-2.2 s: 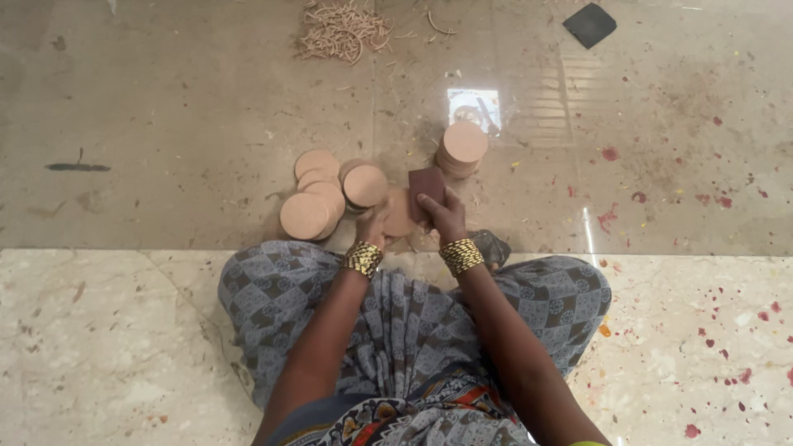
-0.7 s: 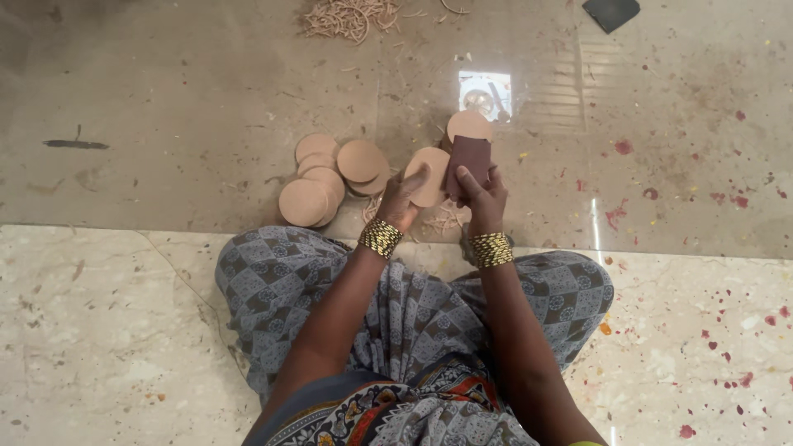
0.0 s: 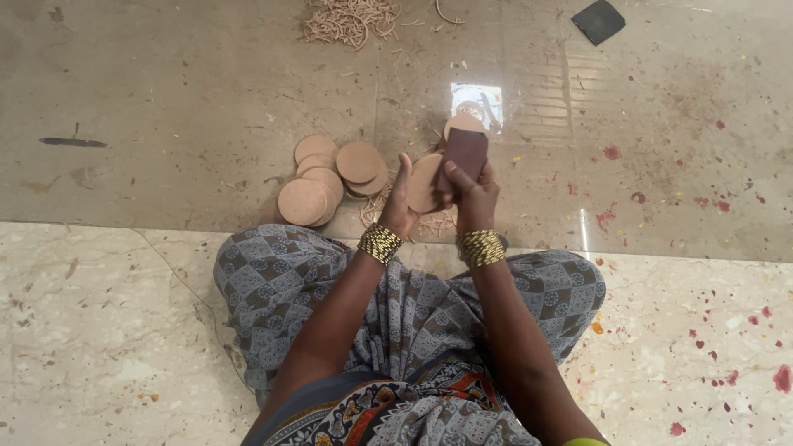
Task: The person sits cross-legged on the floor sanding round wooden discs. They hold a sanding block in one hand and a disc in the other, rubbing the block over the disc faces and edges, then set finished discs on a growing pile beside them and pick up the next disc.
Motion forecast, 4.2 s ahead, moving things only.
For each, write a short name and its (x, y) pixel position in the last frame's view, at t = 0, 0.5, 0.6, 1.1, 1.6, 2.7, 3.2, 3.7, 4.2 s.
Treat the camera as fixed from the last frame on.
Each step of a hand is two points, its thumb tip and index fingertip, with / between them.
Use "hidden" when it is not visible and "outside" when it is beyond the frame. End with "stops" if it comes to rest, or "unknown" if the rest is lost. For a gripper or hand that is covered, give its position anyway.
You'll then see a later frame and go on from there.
maroon sandpaper block: (463, 159) (469, 163) (474, 161) (479, 156) (471, 157) (463, 169) (438, 169) (457, 157) (461, 154)
left hand: (399, 160)/(442, 163) (390, 155)/(433, 159) (394, 153)/(434, 157) (399, 160)/(439, 163) (404, 167)/(435, 170) (423, 187)/(424, 179) (429, 191)/(425, 174) (429, 175)/(425, 162) (419, 167)/(413, 155)
right hand: (448, 164)/(458, 151) (465, 164)/(467, 160) (467, 166)/(475, 160) (469, 159)/(473, 153) (461, 159)/(467, 153) (464, 164)/(461, 159) (447, 166)/(437, 170) (465, 158)/(448, 150) (463, 157)/(449, 155)

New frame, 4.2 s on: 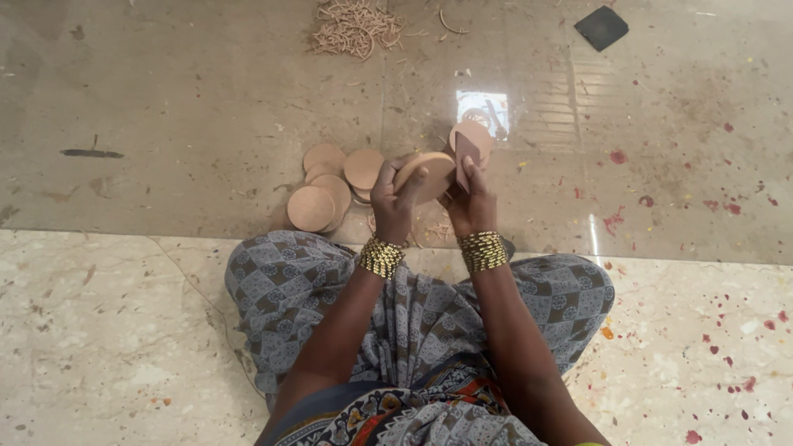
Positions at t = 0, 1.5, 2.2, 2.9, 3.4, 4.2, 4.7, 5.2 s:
maroon sandpaper block: (466, 160) (464, 140) (440, 194) (435, 174) (454, 170) (436, 175) (461, 174) (478, 165)
round wooden disc: (425, 177) (342, 166) stops
round wooden disc: (471, 140) hidden (425, 201) (422, 190) (419, 179) (423, 185) (426, 189) (449, 188)
left hand: (424, 173)/(418, 161) (427, 188)/(425, 179) (403, 172)/(433, 176) (392, 152)/(439, 151) (382, 156)/(430, 151) (435, 192)/(432, 173) (434, 190)/(432, 176) (441, 197)/(435, 181)
right hand: (468, 162)/(454, 160) (454, 136)/(478, 124) (435, 193)/(439, 185) (429, 182)/(452, 158) (446, 179)/(453, 164) (436, 185)/(444, 172) (457, 174)/(456, 165) (484, 166)/(470, 161)

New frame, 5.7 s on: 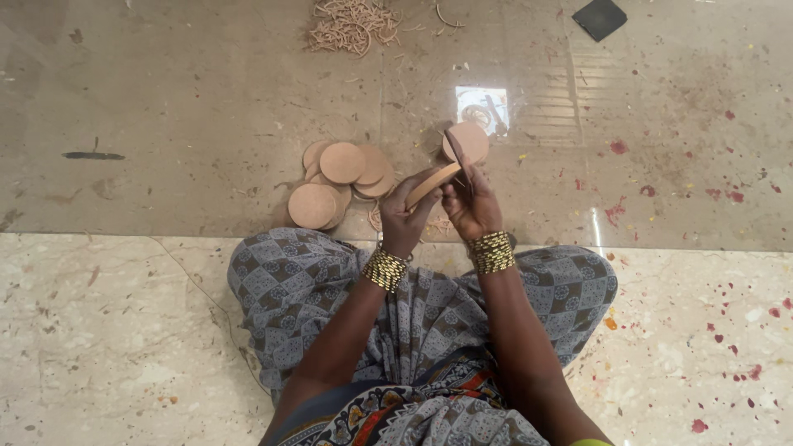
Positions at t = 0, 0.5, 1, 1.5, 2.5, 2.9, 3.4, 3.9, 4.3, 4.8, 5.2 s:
maroon sandpaper block: (457, 159) (473, 161) (426, 186) (401, 162) (456, 154) (472, 152) (449, 135) (453, 111) (457, 144) (456, 137) (445, 146)
round wooden disc: (432, 185) (435, 175) (395, 190) (333, 167) stops
round wooden disc: (466, 142) (466, 142) (466, 142) (466, 142) (427, 165) (431, 162) (423, 155) (416, 147) (419, 146) (418, 157) (411, 167)
left hand: (437, 188)/(433, 168) (425, 183)/(421, 166) (387, 195)/(388, 191) (379, 182)/(383, 182) (410, 161)/(418, 151) (410, 158)/(419, 143) (442, 168)/(439, 147) (434, 154)/(421, 143) (426, 155)/(416, 140) (424, 162)/(418, 147) (425, 166)/(425, 149)
right hand: (473, 158)/(456, 162) (474, 161)/(463, 165) (422, 183)/(421, 185) (391, 155)/(395, 155) (448, 156)/(460, 149) (455, 164)/(474, 147) (447, 135)/(457, 128) (449, 110)/(454, 109) (463, 138)/(450, 138) (456, 138)/(449, 138) (442, 149)/(445, 142)

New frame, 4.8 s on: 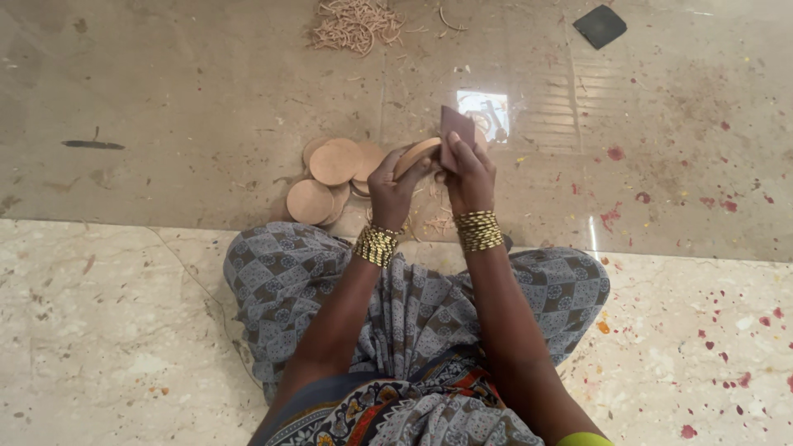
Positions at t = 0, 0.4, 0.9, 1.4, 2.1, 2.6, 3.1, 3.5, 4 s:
maroon sandpaper block: (456, 138) (444, 146) (454, 163) (435, 172) (452, 155) (456, 156) (464, 171) (437, 183) (389, 166)
round wooden disc: (418, 156) (411, 165) (410, 165) (412, 175) (433, 184) (429, 179) (425, 175) (406, 184) (345, 157)
left hand: (423, 161)/(418, 147) (424, 165)/(425, 149) (382, 139)/(407, 146) (382, 137)/(433, 141) (433, 163)/(450, 168) (445, 187)/(443, 171) (423, 168)/(427, 158) (406, 192)/(403, 186) (365, 183)/(364, 176)
right hand: (456, 139)/(449, 139) (441, 149)/(445, 143) (447, 168)/(449, 160) (426, 175)/(438, 156) (440, 164)/(450, 147) (451, 157)/(459, 143) (466, 169)/(460, 171) (428, 177)/(433, 175) (377, 155)/(381, 149)

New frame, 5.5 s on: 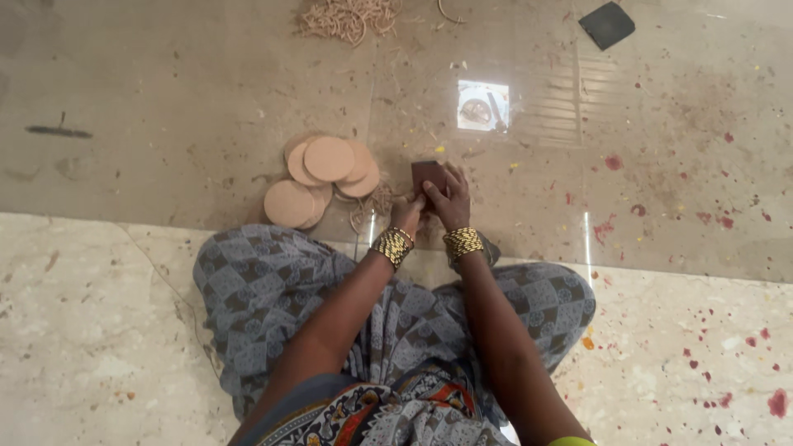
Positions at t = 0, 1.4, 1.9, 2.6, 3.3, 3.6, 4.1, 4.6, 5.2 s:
maroon sandpaper block: (429, 180) (432, 149) (412, 146) (416, 163) (434, 120) (434, 114) (428, 140) (452, 147) (388, 181)
round wooden disc: hidden (408, 158) (389, 161) (396, 167) (398, 147) (384, 141) (401, 171) (409, 167) (392, 163)
left hand: (427, 187)/(432, 185) (387, 139)/(418, 137) (356, 135)/(407, 129) (360, 141)/(410, 138) (379, 134)/(407, 134) (394, 149)/(397, 141) (411, 171)/(408, 144) (391, 149)/(412, 135) (352, 142)/(396, 128)
right hand: (422, 179)/(437, 161) (434, 151)/(432, 144) (412, 142)/(419, 125) (419, 155)/(428, 138) (435, 113)/(433, 114) (436, 108)/(435, 109) (424, 139)/(430, 131) (449, 147)/(453, 137) (409, 195)/(388, 167)

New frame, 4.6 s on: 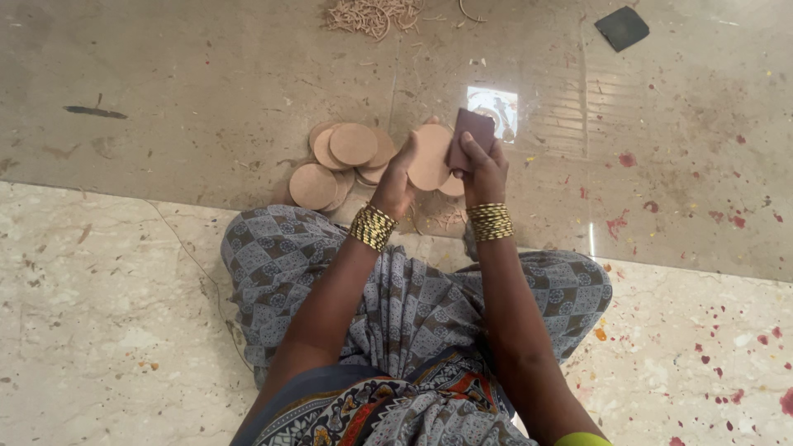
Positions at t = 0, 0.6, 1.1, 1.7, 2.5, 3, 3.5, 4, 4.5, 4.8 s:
maroon sandpaper block: (471, 140) (409, 169) (466, 145) (470, 150) (477, 158) (494, 153) (490, 150) (473, 163) (477, 164) (439, 176)
round wooden disc: (430, 156) (413, 152) (428, 167) (438, 163) (447, 165) (445, 166) (450, 170) (437, 176) (433, 167) (411, 177)
left hand: (414, 137)/(433, 126) (375, 131)/(417, 119) (428, 149)/(427, 139) (449, 170)/(448, 151) (454, 175)/(453, 154) (433, 173)/(457, 146) (439, 178)/(462, 154) (438, 176)/(453, 152) (435, 162)/(435, 147) (401, 173)/(403, 174)
right hand: (468, 139)/(471, 131) (429, 183)/(410, 154) (460, 147)/(476, 124) (475, 145)/(466, 149) (483, 149)/(474, 149) (487, 142)/(490, 137) (486, 142)/(480, 137) (472, 154)/(478, 144) (478, 160)/(471, 151) (433, 169)/(433, 169)

